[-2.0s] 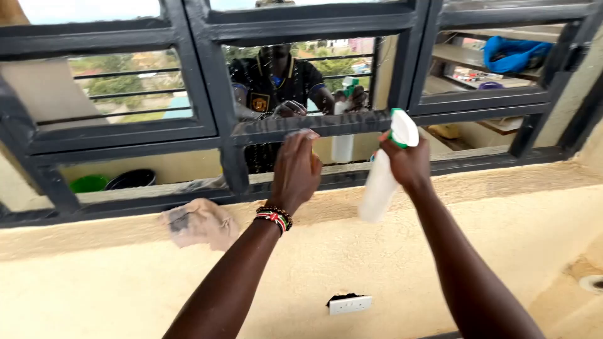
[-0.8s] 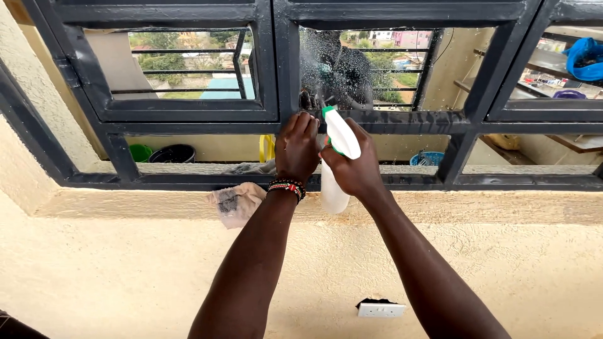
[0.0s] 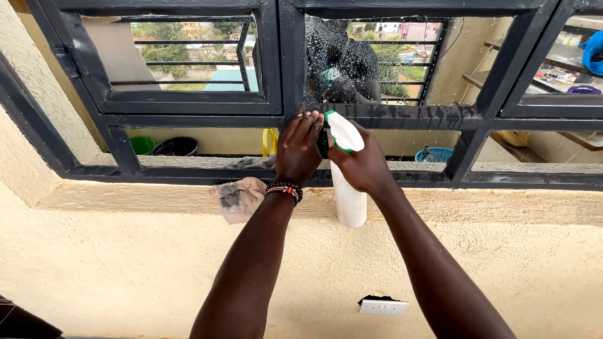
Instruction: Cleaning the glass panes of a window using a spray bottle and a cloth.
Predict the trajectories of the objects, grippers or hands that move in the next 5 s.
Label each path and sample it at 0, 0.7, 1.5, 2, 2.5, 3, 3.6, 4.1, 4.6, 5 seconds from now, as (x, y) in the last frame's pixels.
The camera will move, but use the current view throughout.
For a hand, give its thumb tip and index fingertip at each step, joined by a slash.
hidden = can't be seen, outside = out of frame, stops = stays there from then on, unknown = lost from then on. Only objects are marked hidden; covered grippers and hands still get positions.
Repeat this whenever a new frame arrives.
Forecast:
white spray bottle with green nozzle: (348, 175) (397, 169) (408, 173) (420, 156) (425, 168) (465, 161) (453, 145) (464, 163) (462, 177) (462, 177)
left hand: (315, 133)/(320, 115) (322, 129)/(323, 115) (387, 130)/(397, 117) (394, 126)/(395, 124) (414, 127)/(418, 113) (420, 124)/(423, 121) (420, 130)/(423, 123) (418, 130)/(425, 118) (415, 131)/(424, 119) (408, 138)/(420, 121)
right hand: (329, 151)/(332, 128) (392, 141)/(394, 130) (406, 153)/(410, 142) (418, 137)/(423, 125) (423, 151)/(430, 142) (471, 139)/(478, 130) (451, 121)/(460, 105) (466, 136)/(470, 129) (466, 139)/(466, 139) (459, 144)/(461, 138)

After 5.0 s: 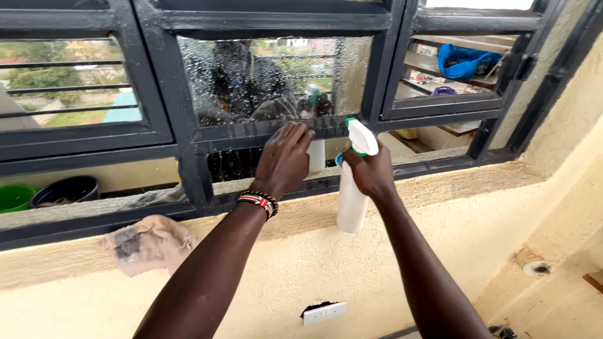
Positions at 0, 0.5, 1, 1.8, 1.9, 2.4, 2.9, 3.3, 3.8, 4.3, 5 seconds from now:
white spray bottle with green nozzle: (355, 181) (301, 184) (283, 192) (351, 163) (357, 161) (362, 180) (365, 178) (338, 179) (312, 176) (290, 197) (320, 173)
left hand: (304, 152)/(310, 135) (262, 149)/(265, 137) (266, 161)/(263, 149) (266, 147)/(267, 139) (266, 146)/(267, 139) (281, 144)/(271, 136) (308, 151)/(305, 140) (315, 154)/(307, 146) (301, 159)/(302, 152) (222, 172)/(220, 146) (271, 160)/(278, 144)
right hand: (347, 152)/(348, 146) (286, 166)/(290, 154) (267, 173)/(267, 150) (348, 135)/(353, 126) (353, 136)/(360, 128) (358, 151)/(363, 147) (361, 153)/(362, 148) (322, 165)/(325, 149) (292, 158)/(291, 133) (266, 175)/(264, 156) (315, 150)/(317, 138)

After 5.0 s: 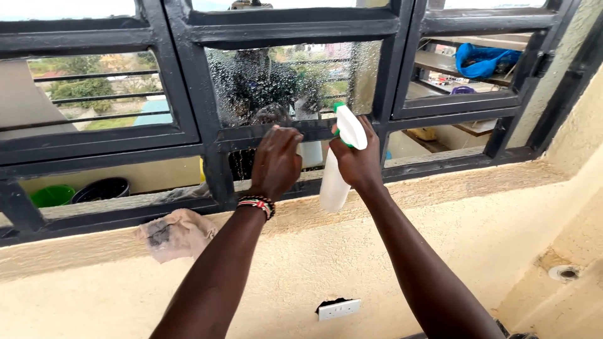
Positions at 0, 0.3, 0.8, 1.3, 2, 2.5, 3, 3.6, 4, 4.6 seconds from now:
white spray bottle with green nozzle: (338, 164) (356, 158) (319, 161) (335, 158) (367, 158) (364, 167) (361, 167) (420, 161) (440, 157) (437, 154)
left hand: (294, 152)/(300, 138) (306, 149)/(306, 136) (304, 146)/(306, 135) (311, 141)/(310, 133) (312, 138)/(313, 132) (312, 137)/(313, 129) (314, 139)/(313, 128) (370, 181)/(384, 158) (408, 195)/(425, 172) (374, 214)/(388, 193)
right hand: (334, 142)/(336, 132) (346, 139)/(351, 132) (307, 146)/(310, 131) (331, 138)/(333, 128) (366, 134)/(372, 128) (357, 147)/(361, 139) (352, 148)/(354, 135) (421, 127)/(429, 122) (428, 120)/(450, 116) (407, 166)/(454, 150)

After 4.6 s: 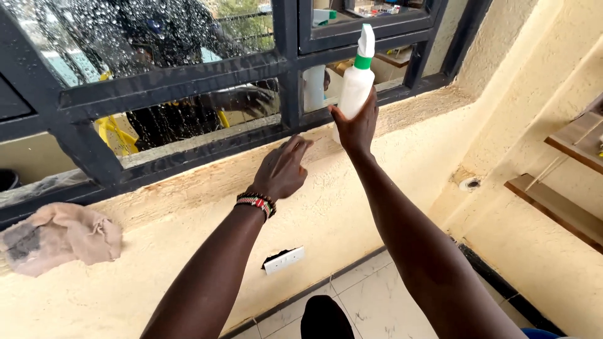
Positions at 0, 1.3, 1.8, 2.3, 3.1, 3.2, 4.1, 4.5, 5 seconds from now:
white spray bottle with green nozzle: (354, 90) (344, 99) stops
beige cleaning cloth: (61, 237) (50, 246) (114, 220) (181, 197) (40, 120) (7, 85) (26, 80) (25, 59) outside
left hand: (298, 168)/(310, 143) (3, 245)/outside (44, 203)/(63, 198) (131, 156)/(153, 156) outside outside outside outside outside
right hand: (328, 108)/(372, 84) (63, 238)/(77, 220) (137, 189)/(134, 193) (205, 191)/(193, 176) (46, 174)/(11, 120) outside (8, 122)/outside (19, 115)/outside (75, 34)/outside

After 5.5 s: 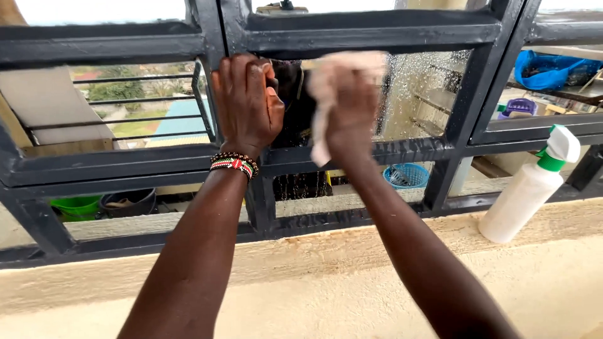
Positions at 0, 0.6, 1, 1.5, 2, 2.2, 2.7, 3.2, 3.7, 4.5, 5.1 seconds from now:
beige cleaning cloth: (346, 85) (396, 83) (378, 77) (363, 85) (392, 81) (355, 84) (416, 83) (446, 114) (465, 100) (456, 81) (470, 82)
left hand: (278, 92)/(268, 76) (285, 99)/(286, 61) (280, 90)/(276, 51) (280, 99)/(279, 59) (281, 105)/(295, 63) (289, 107)/(305, 56) (291, 103)/(303, 59) (378, 152)/(391, 118) (379, 146)/(385, 109) (370, 142)/(374, 106) (372, 142)/(379, 105)
right hand: (334, 104)/(337, 75) (364, 87)/(391, 61) (343, 91)/(354, 61) (339, 102)/(350, 72) (355, 100)/(364, 66) (329, 106)/(339, 72) (407, 105)/(408, 71) (429, 134)/(446, 101) (443, 120)/(460, 86) (428, 104)/(429, 69) (443, 109)/(460, 72)

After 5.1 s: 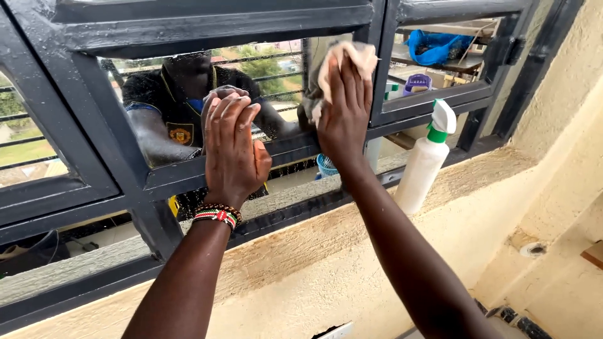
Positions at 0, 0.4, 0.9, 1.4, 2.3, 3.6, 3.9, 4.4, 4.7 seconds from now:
beige cleaning cloth: (346, 69) (271, 81) (199, 98) (234, 150) (199, 166) (331, 135) (339, 71) (327, 91) (338, 75)
left hand: (258, 145)/(255, 104) (240, 134)/(228, 100) (94, 138)/(74, 100) (104, 146)/(98, 106) (144, 151)/(129, 117) (242, 153)/(245, 119) (242, 159)/(245, 121) (241, 158)/(241, 118) (227, 152)/(225, 113)
right hand: (328, 99)/(335, 60) (272, 111)/(257, 75) (179, 132)/(168, 93) (219, 179)/(204, 156) (183, 195)/(177, 168) (320, 156)/(321, 131) (322, 98)/(329, 63) (292, 103)/(314, 74) (300, 98)/(330, 66)

